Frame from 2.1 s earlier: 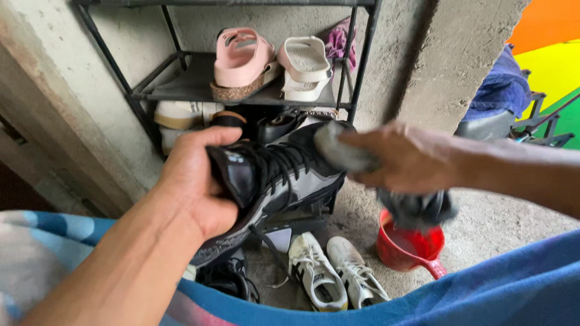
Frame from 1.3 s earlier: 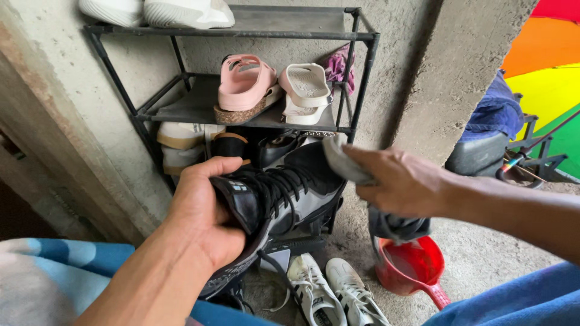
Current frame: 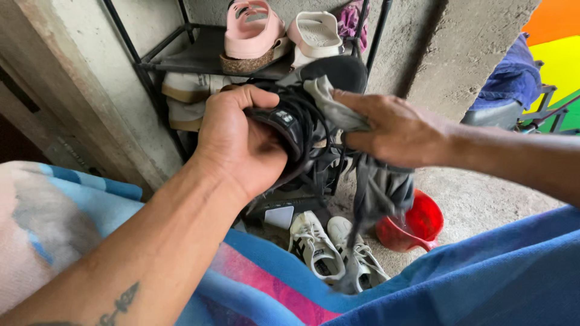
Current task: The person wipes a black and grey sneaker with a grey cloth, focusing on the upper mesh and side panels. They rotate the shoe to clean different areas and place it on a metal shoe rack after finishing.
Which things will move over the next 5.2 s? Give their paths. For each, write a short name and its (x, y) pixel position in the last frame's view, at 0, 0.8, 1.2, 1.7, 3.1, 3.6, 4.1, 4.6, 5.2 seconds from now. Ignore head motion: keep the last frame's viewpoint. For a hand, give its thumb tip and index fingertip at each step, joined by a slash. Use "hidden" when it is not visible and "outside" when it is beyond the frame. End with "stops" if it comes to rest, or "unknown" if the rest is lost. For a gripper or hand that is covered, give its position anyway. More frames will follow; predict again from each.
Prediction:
black and grey sneaker: (299, 122) (298, 114) (296, 111) (303, 121) (288, 120) (292, 126) (282, 114) (266, 110) (267, 143)
grey cloth: (367, 163) (368, 154) (362, 152) (367, 173) (350, 158) (371, 143) (389, 128) (383, 135) (370, 151)
left hand: (270, 92)/(287, 90) (268, 82)/(287, 80) (266, 71)/(277, 72) (291, 66)/(308, 80) (295, 97)/(304, 90) (266, 72)/(309, 77) (298, 101)/(303, 98) (317, 111)/(311, 104) (323, 158)/(328, 162)
right hand: (350, 136)/(333, 99) (351, 131)/(330, 89) (347, 130)/(322, 94) (340, 150)/(327, 88) (334, 140)/(307, 98) (348, 121)/(334, 80) (363, 102)/(364, 88) (359, 105)/(357, 78) (346, 133)/(339, 112)

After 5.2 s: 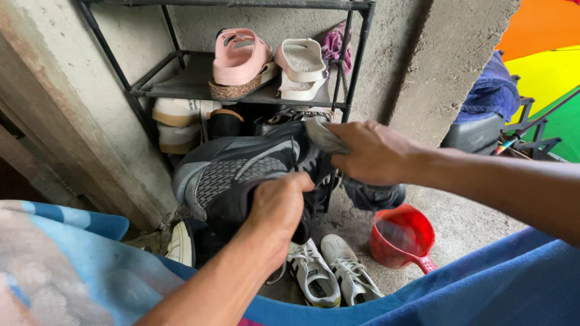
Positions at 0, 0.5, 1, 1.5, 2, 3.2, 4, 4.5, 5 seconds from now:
black and grey sneaker: (254, 172) (246, 172) (243, 151) (250, 143) (261, 141) (322, 183) (282, 211) (285, 220) (273, 208)
grey cloth: (358, 177) (338, 190) (343, 187) (333, 165) (335, 163) (365, 154) (309, 183) (293, 180) (277, 168)
left hand: (311, 185)/(316, 188) (309, 196)/(312, 195) (316, 174)/(316, 184) (305, 189)/(297, 200) (290, 185)/(286, 192) (343, 237)/(345, 216) (243, 105)/(286, 111) (235, 114)/(278, 107) (213, 117)/(255, 103)
right hand: (333, 159)/(325, 137) (313, 171)/(274, 134) (325, 171)/(298, 131) (345, 164)/(321, 148) (340, 156)/(307, 129) (323, 133)/(311, 70) (287, 165)/(277, 107) (286, 201)/(270, 144) (283, 208)/(272, 165)

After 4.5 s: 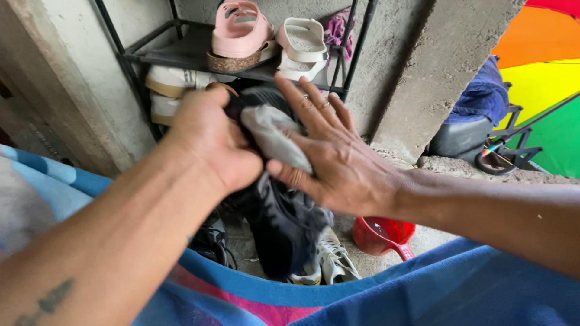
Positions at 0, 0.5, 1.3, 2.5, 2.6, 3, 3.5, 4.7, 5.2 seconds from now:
black and grey sneaker: (272, 190) (261, 178) (265, 182) (267, 150) (266, 149) (272, 160) (272, 150) (257, 158) (251, 162)
grey cloth: (283, 149) (268, 137) (264, 143) (307, 110) (308, 106) (316, 111) (322, 130) (304, 142) (309, 150)
left hand: (231, 82)/(273, 81) (208, 84)/(252, 75) (209, 80)/(250, 81) (240, 82)/(264, 88) (241, 78)/(267, 87) (253, 98)/(279, 105) (257, 96)/(279, 102) (242, 107)/(251, 116) (243, 113)/(244, 120)
right hand: (274, 167)/(263, 115) (271, 175)/(263, 136) (267, 180)/(257, 137) (286, 161)/(302, 54) (287, 154)/(311, 49) (294, 146)/(292, 65) (296, 99)/(285, 94) (291, 180)/(281, 105) (279, 138)/(281, 131)

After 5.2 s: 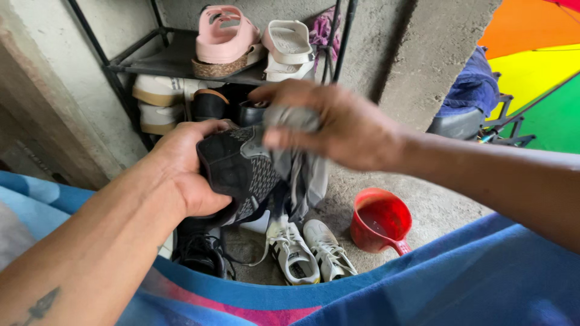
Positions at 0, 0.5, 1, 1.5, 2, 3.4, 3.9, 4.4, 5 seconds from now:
black and grey sneaker: (243, 168) (254, 159) (268, 175) (272, 178) (262, 166) (261, 163) (272, 170) (255, 163) (262, 168)
grey cloth: (297, 154) (335, 96) (343, 141) (338, 183) (343, 171) (312, 127) (340, 129) (326, 167) (325, 164)
left hand: (233, 120)/(233, 126) (234, 117)/(250, 127) (262, 115)/(266, 136) (290, 151)/(290, 162) (270, 136)/(266, 148) (285, 119)/(293, 137) (275, 124)/(284, 128) (233, 111)/(241, 135) (250, 108)/(255, 141)
right hand: (266, 144)/(270, 136) (345, 45)/(327, 38) (329, 71)/(318, 87) (294, 146)/(285, 130) (337, 195)/(348, 179) (317, 81)/(298, 82) (302, 81)/(298, 87) (306, 165)/(317, 160) (319, 162)/(324, 158)

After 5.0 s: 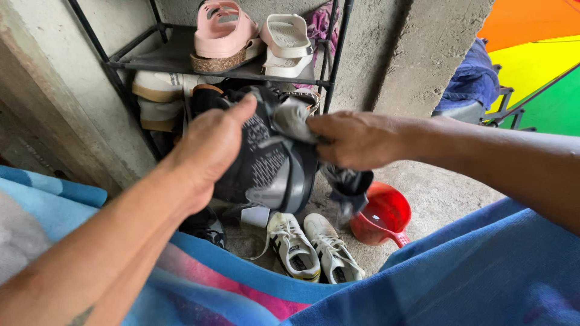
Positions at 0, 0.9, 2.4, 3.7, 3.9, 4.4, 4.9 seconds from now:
black and grey sneaker: (263, 158) (261, 159) (260, 166) (264, 184) (265, 192) (269, 187) (276, 183)
grey cloth: (326, 154) (321, 141) (322, 139) (316, 158) (306, 153) (313, 154) (310, 143)
left hand: (250, 97)/(256, 131) (254, 93)/(268, 121) (249, 87)/(244, 142) (280, 110)/(271, 141) (278, 111)/(276, 151) (285, 117)/(276, 167) (264, 96)/(269, 153)
right hand: (320, 152)/(325, 148) (326, 137)/(332, 140) (318, 151)/(317, 146) (320, 172)/(311, 163) (326, 177)/(289, 165) (320, 163)/(317, 154) (324, 160)/(331, 154)

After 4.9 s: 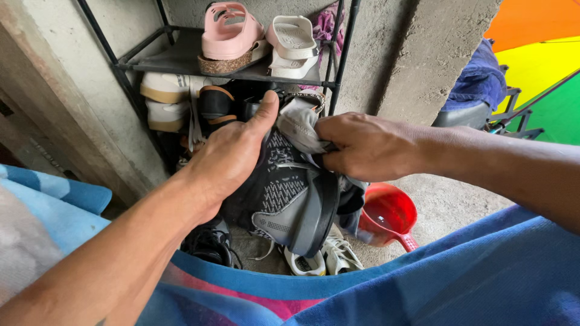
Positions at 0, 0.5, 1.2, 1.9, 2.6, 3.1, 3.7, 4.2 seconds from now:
black and grey sneaker: (279, 186) (266, 166) (253, 175) (257, 167) (281, 177) (297, 184) (262, 149) (250, 137)
grey cloth: (313, 145) (327, 151) (321, 187) (315, 137) (347, 129) (342, 142) (301, 117) (326, 100)
left hand: (267, 98)/(272, 155) (252, 113)/(257, 145) (241, 118)/(246, 141) (234, 115)/(240, 131) (292, 120)/(289, 148) (309, 141)/(305, 154) (222, 92)/(228, 139) (197, 80)/(217, 119)
right hand: (327, 162)/(334, 156) (315, 163)/(340, 149) (280, 214)/(325, 176) (295, 120)/(312, 112) (335, 108)/(326, 87) (312, 129)/(315, 117) (306, 114)/(305, 92) (367, 47)/(358, 44)

